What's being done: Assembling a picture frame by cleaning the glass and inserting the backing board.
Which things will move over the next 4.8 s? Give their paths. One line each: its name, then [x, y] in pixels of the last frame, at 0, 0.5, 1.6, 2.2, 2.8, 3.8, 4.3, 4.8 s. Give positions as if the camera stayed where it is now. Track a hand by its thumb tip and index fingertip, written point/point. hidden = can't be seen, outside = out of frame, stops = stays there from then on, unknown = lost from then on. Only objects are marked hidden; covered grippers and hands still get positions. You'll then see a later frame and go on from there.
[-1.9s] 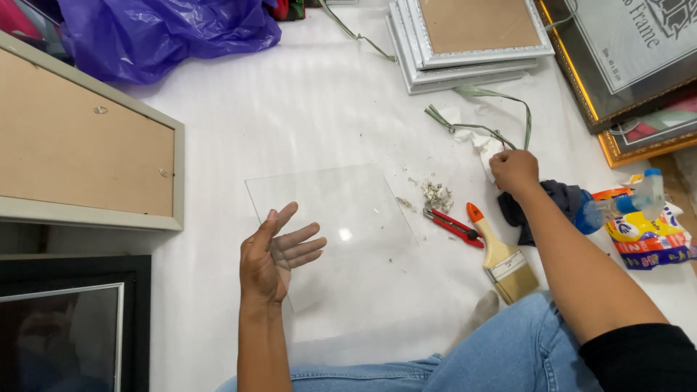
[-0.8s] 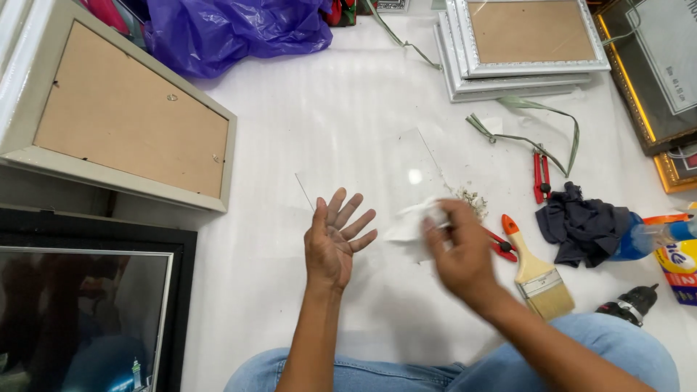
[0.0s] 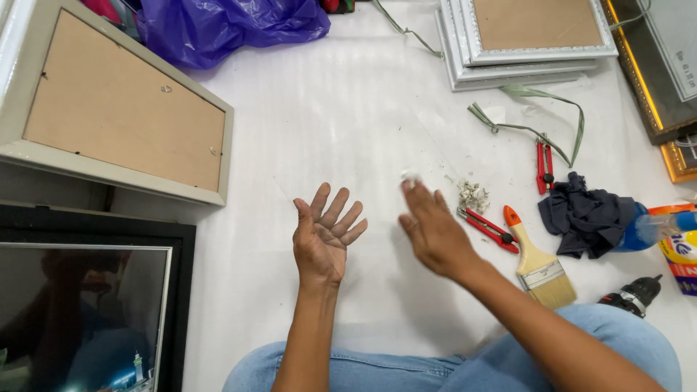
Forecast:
clear glass pane: [365, 194] [384, 203] [408, 206] [410, 209] [404, 206] [359, 207] [354, 207] [329, 189]
crumpled white tissue: [412, 181] [373, 223] [433, 173] [379, 197] [392, 185] [457, 157] [460, 179] [453, 182]
left hand: [291, 198]/[326, 185] [319, 202]/[348, 191] [341, 202]/[373, 201] [344, 212]/[379, 217] [335, 211]/[366, 212] [251, 203]/[297, 190] [251, 202]/[300, 191] [259, 198]/[264, 177]
right hand: [396, 218]/[400, 183] [358, 280]/[352, 238] [416, 213]/[414, 173] [379, 244]/[374, 198] [393, 233]/[389, 188] [446, 170]/[448, 156] [456, 169]/[454, 175] [478, 164]/[467, 154]

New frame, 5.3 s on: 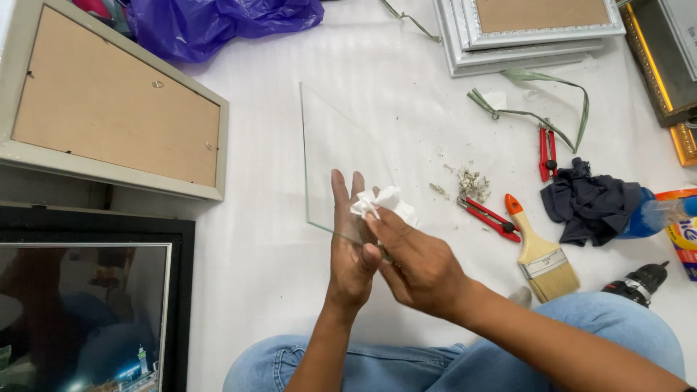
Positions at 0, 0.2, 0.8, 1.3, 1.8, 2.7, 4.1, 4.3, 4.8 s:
clear glass pane: [346, 180] [358, 174] [358, 186] [401, 195] [392, 200] [229, 166] [181, 152] [191, 150] [185, 158]
crumpled white tissue: [383, 207] [371, 211] [389, 173] [460, 129] [477, 123] hidden [539, 138] stops
left hand: [375, 256]/[333, 176] [313, 217]/[335, 170] [291, 202]/[333, 178] [332, 200]/[373, 184] [321, 202]/[366, 190] [223, 208]/[216, 173] [148, 189]/[157, 180] [153, 190]/[163, 184] [158, 197]/[176, 198]
right hand: [375, 249]/[364, 221] [362, 288]/[349, 228] [382, 245]/[376, 193] [422, 191]/[436, 145] [450, 154]/[463, 127] [498, 152]/[557, 117] [391, 242]/[390, 212] [394, 250]/[393, 225] [433, 198]/[434, 190]

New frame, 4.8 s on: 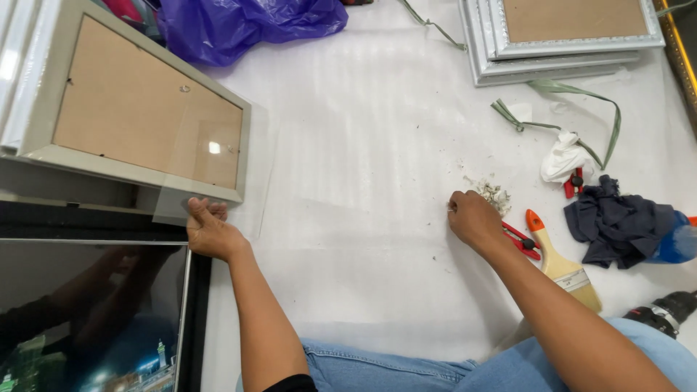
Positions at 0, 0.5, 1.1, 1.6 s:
clear glass pane: [216, 163] [211, 165] [211, 206] [211, 206]
left hand: [188, 199]/[205, 200] [195, 203]/[185, 219] [392, 268]/[371, 241] [425, 292]/[402, 271]
right hand: [453, 214]/[455, 205] [439, 215]/[447, 198] [457, 240]/[447, 221] [460, 281]/[457, 261]

